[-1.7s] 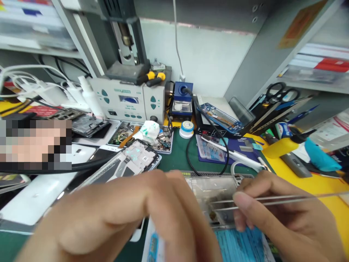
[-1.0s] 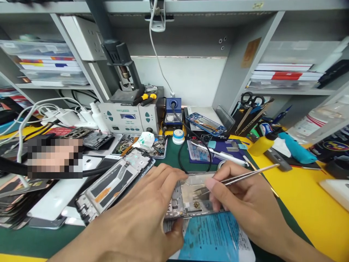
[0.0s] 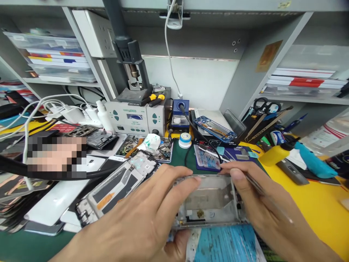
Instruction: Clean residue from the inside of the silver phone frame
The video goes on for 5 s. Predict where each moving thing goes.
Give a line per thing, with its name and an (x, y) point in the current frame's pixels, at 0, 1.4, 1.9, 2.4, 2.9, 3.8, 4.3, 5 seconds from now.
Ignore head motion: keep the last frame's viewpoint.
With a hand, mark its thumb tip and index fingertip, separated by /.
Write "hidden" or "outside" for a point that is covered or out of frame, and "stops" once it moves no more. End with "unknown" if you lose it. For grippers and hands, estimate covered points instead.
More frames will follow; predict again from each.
silver phone frame: (201, 202) (209, 200) (209, 198) (210, 200) (212, 200) stops
metal tweezers: (262, 192) (283, 195) (282, 191) (287, 194) stops
left hand: (172, 219)/(196, 181) (179, 220)/(199, 172) (173, 223)/(200, 174) (173, 223)/(200, 175) (174, 225)/(200, 177) (178, 226)/(200, 176) (173, 230)/(200, 176) (173, 228)/(201, 176)
right hand: (232, 172)/(222, 168) (231, 180)/(226, 169) (232, 179)/(228, 169) (236, 169)/(220, 159) (236, 179)/(228, 168) (243, 175)/(225, 164) (236, 176)/(228, 165) (238, 179)/(229, 169)

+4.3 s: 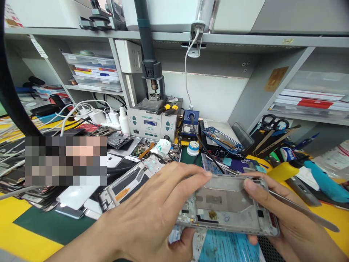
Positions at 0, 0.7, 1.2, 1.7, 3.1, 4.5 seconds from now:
left hand: (182, 225)/(210, 178) (182, 223)/(210, 178) (181, 225)/(210, 179) (183, 225)/(209, 177) (188, 226)/(210, 180) (190, 227)/(211, 177)

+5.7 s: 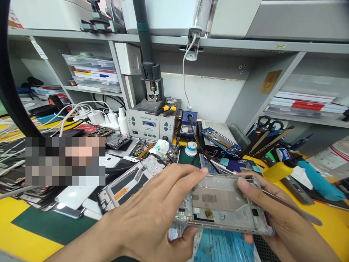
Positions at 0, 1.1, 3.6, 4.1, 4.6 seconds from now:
silver phone frame: (215, 202) (215, 201) hidden hidden (211, 208)
metal tweezers: (278, 199) (276, 198) hidden hidden (252, 196)

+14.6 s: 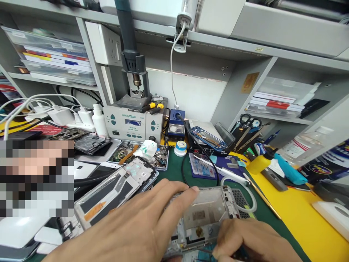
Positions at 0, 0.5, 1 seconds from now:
silver phone frame: (197, 218) (190, 204) (191, 209)
left hand: (160, 242)/(197, 195) (176, 233)/(174, 171) (178, 237)/(180, 175)

